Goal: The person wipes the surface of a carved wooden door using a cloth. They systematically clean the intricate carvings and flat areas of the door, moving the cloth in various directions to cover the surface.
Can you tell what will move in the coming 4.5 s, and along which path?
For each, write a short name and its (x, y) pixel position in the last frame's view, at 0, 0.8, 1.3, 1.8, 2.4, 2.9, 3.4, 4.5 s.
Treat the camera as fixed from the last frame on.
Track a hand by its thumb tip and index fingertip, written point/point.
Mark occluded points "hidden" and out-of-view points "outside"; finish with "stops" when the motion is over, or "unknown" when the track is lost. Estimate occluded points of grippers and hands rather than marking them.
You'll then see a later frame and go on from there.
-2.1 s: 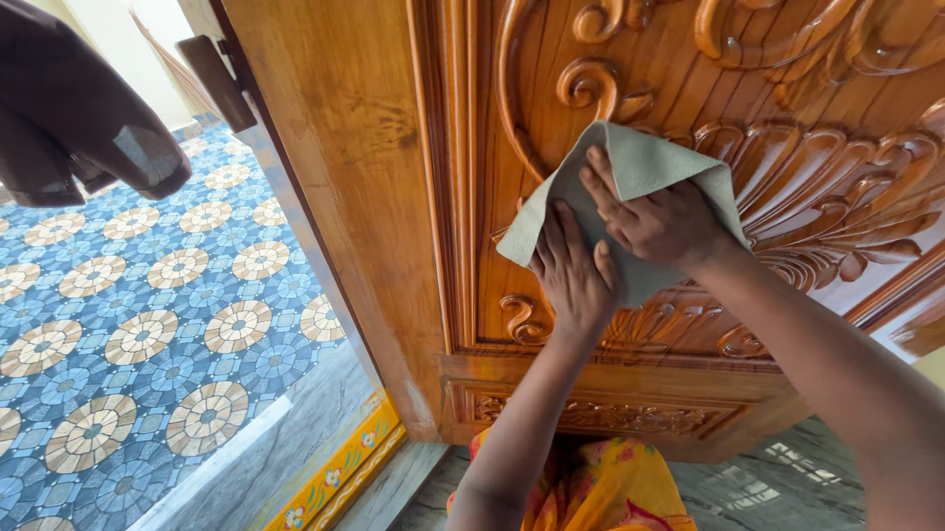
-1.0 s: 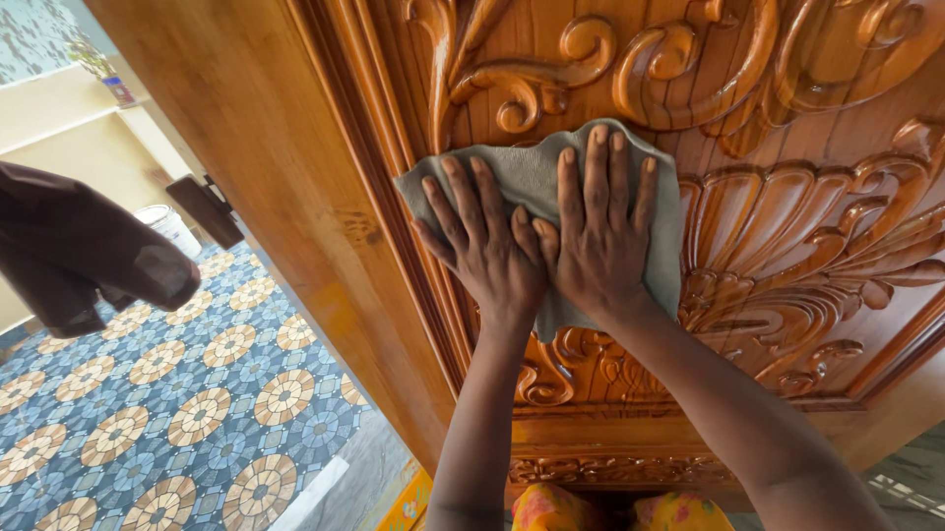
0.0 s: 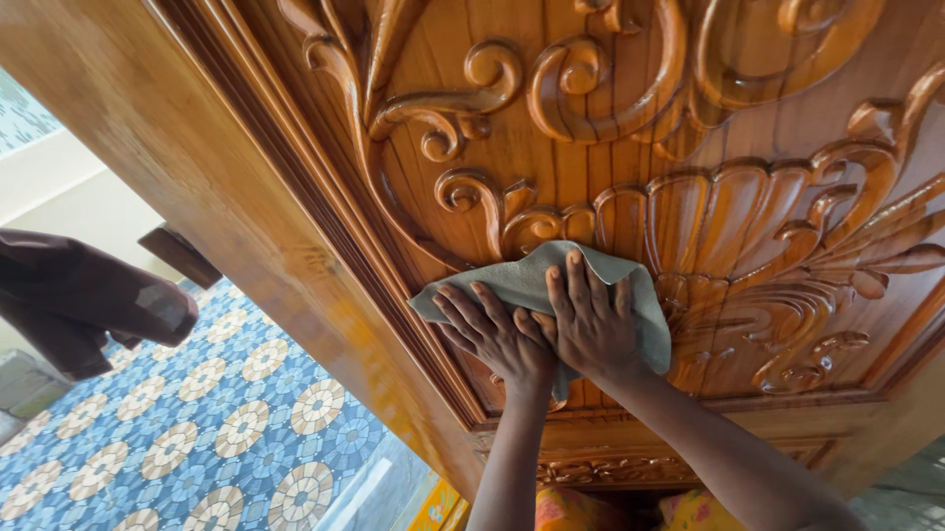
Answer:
grey-green cleaning cloth: (546, 310) (638, 361) (662, 290) (677, 301) (672, 324) (666, 326) (683, 317) (698, 321)
left hand: (518, 312)/(473, 284) (635, 356)/(598, 324) (664, 281)/(616, 242) (666, 297)/(619, 264) (666, 318)/(629, 285) (661, 320)/(622, 287) (671, 304)/(605, 273) (700, 297)/(669, 261)
right hand: (544, 317)/(556, 267) (644, 360)/(671, 321) (676, 288)/(718, 233) (685, 298)/(727, 253) (689, 319)/(727, 274) (679, 320)/(715, 277) (691, 299)/(750, 254) (719, 302)/(748, 265)

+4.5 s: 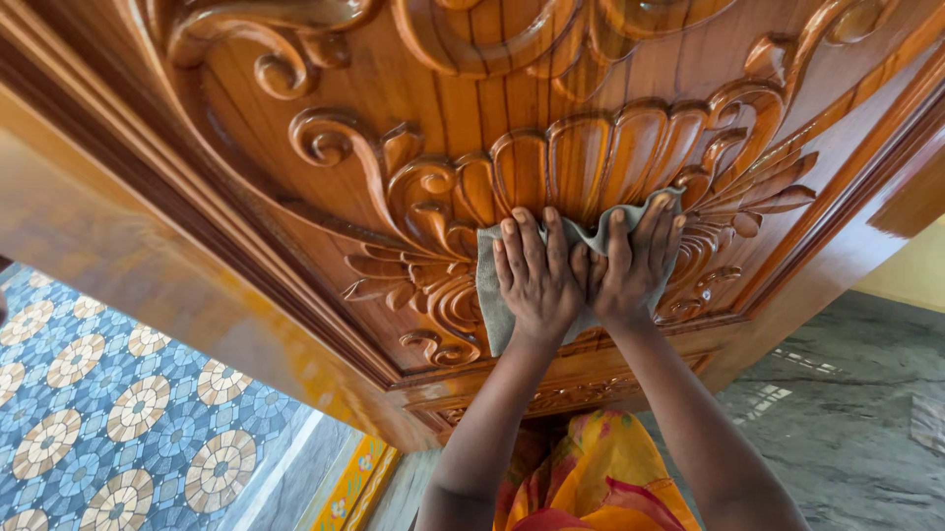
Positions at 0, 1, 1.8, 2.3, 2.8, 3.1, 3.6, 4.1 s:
grey-green cleaning cloth: (576, 270) (562, 289) (553, 294) (572, 292) (619, 268) (633, 280) (667, 296) (682, 277)
left hand: (578, 245)/(547, 209) (555, 277)/(542, 254) (543, 296)/(526, 257) (574, 297)/(576, 258) (622, 272)/(643, 227) (523, 283)/(509, 244) (517, 307)/(492, 275) (518, 303)/(495, 273)
right hand: (595, 249)/(621, 210) (571, 264)/(589, 237) (559, 280)/(582, 256) (589, 283)/(603, 254) (631, 287)/(650, 248) (601, 265)/(644, 229) (600, 290)/(648, 262) (616, 260)/(673, 237)

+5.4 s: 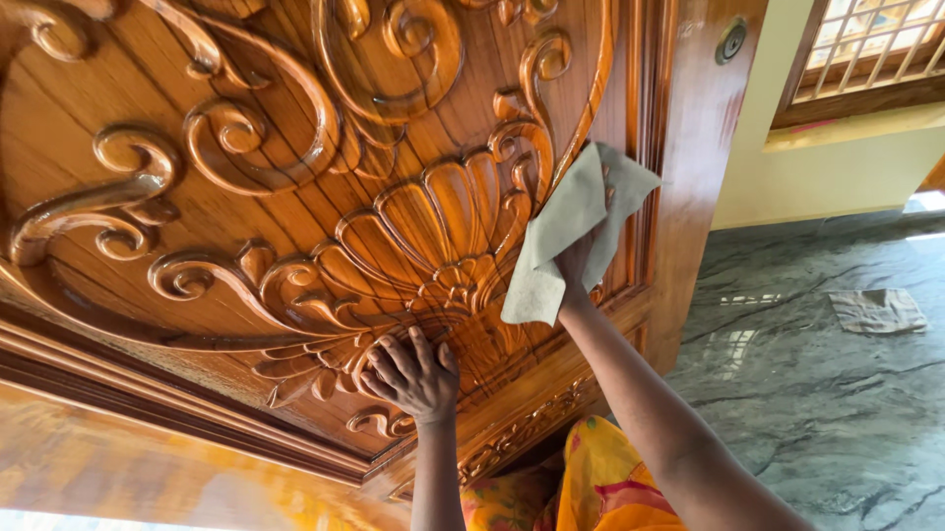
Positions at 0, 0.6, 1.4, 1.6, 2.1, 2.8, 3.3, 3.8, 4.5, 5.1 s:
grey-green cleaning cloth: (576, 230) (562, 279) (566, 270) (583, 260) (552, 272) (496, 282) (402, 369) (386, 390) (462, 334) (411, 429)
left hand: (442, 344)/(410, 326) (441, 347)/(408, 328) (447, 349)/(415, 331) (450, 350)/(417, 332) (453, 346)/(421, 328) (503, 425)/(490, 412) (423, 399)/(398, 380) (392, 347)/(355, 350) (489, 306)/(450, 298) (443, 386)/(409, 384)
right hand: (533, 223)/(598, 189) (513, 270)/(577, 237) (515, 263)/(581, 243) (509, 269)/(567, 244) (486, 283)/(523, 249) (453, 297)/(472, 261) (400, 385)/(382, 363) (444, 241)/(428, 187) (455, 244)/(470, 177) (481, 234)/(491, 224)

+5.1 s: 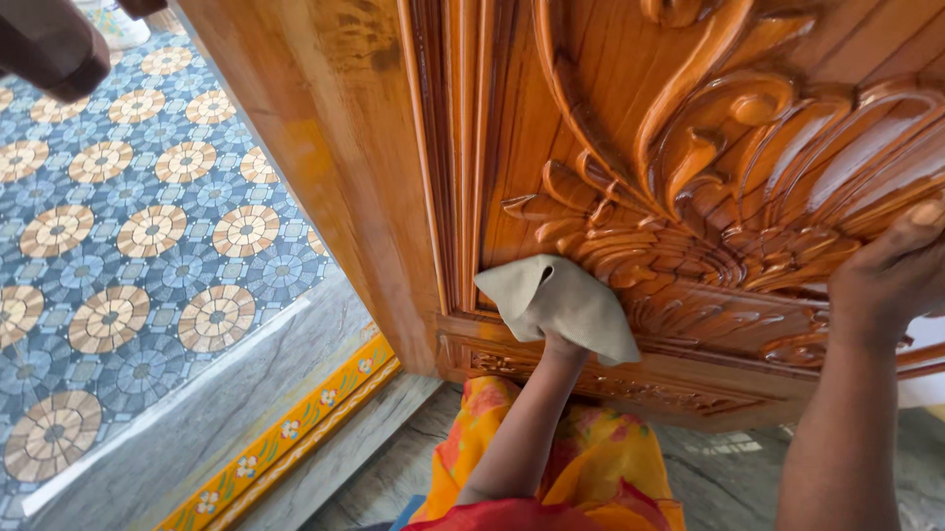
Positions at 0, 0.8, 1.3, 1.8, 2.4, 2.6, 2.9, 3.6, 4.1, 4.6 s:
grey-green cleaning cloth: (558, 305) (630, 298) (812, 281) (852, 273) (824, 198) (935, 197) outside (848, 219) (869, 232) (832, 224)
left hand: (616, 299)/(599, 273) (671, 306)/(673, 265) (851, 305)/outside (828, 245)/(887, 184) (753, 235)/(757, 134) (747, 223)/(747, 129) unknown
right hand: (918, 235)/(908, 228) (936, 236)/outside outside (858, 271)/(942, 223) (754, 207)/(843, 117) (862, 191)/outside outside (796, 236)/(816, 153) (893, 236)/outside (835, 215)/(919, 150)

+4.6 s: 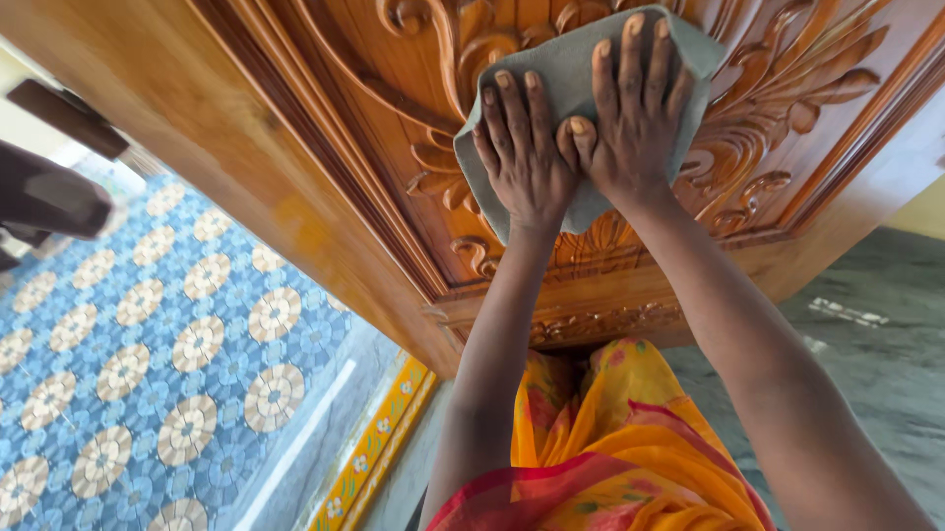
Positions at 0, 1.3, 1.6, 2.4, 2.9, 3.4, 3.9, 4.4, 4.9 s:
grey-green cleaning cloth: (583, 121) (592, 214) (539, 168) (484, 182) (481, 186) (490, 209) (425, 179) (373, 186) (366, 193)
left hand: (562, 121)/(526, 78) (577, 222)/(540, 195) (516, 165)/(460, 136) (460, 192)/(396, 177) (455, 205)/(395, 193) (470, 209)/(430, 181) (392, 185)/(335, 155) (303, 199)/(247, 202) (314, 198)/(280, 185)
right hand: (581, 114)/(608, 44) (587, 212)/(621, 170) (543, 172)/(570, 107) (491, 192)/(523, 137) (491, 205)/(520, 153) (487, 221)/(503, 171) (419, 191)/(419, 121) (383, 190)/(371, 136) (375, 184)/(357, 138)

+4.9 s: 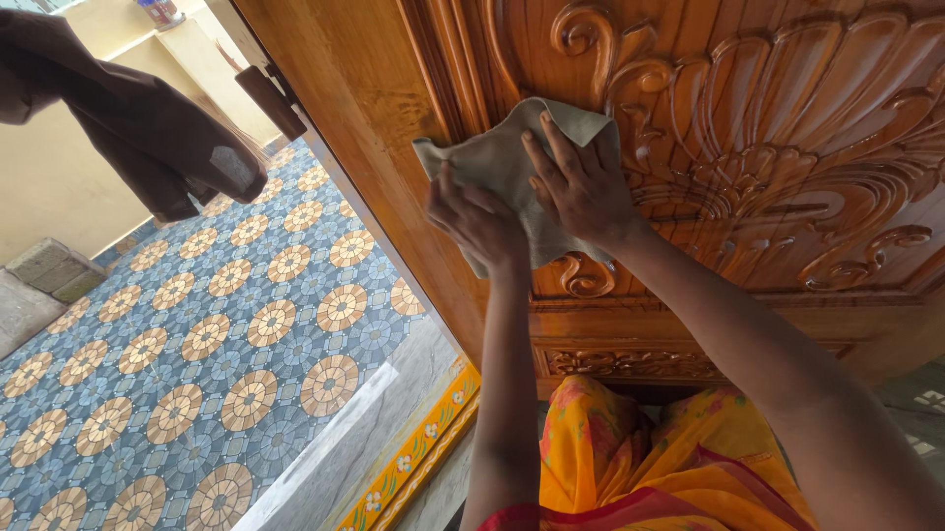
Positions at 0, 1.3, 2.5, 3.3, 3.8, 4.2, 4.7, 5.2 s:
grey-green cleaning cloth: (521, 184) (501, 201) (500, 193) (475, 199) (483, 185) (495, 174) (488, 131) (490, 166)
left hand: (476, 182)/(447, 166) (417, 246)/(398, 251) (441, 187)/(409, 170) (466, 200)/(418, 174) (458, 182)/(411, 162) (477, 155)/(419, 126) (462, 115)/(402, 83) (479, 154)/(418, 134)
right hand: (530, 178)/(530, 133) (498, 217)/(467, 175) (503, 195)/(487, 148) (495, 211)/(472, 171) (502, 197)/(499, 136) (508, 179)/(525, 114) (501, 132)/(526, 65) (501, 182)/(520, 115)

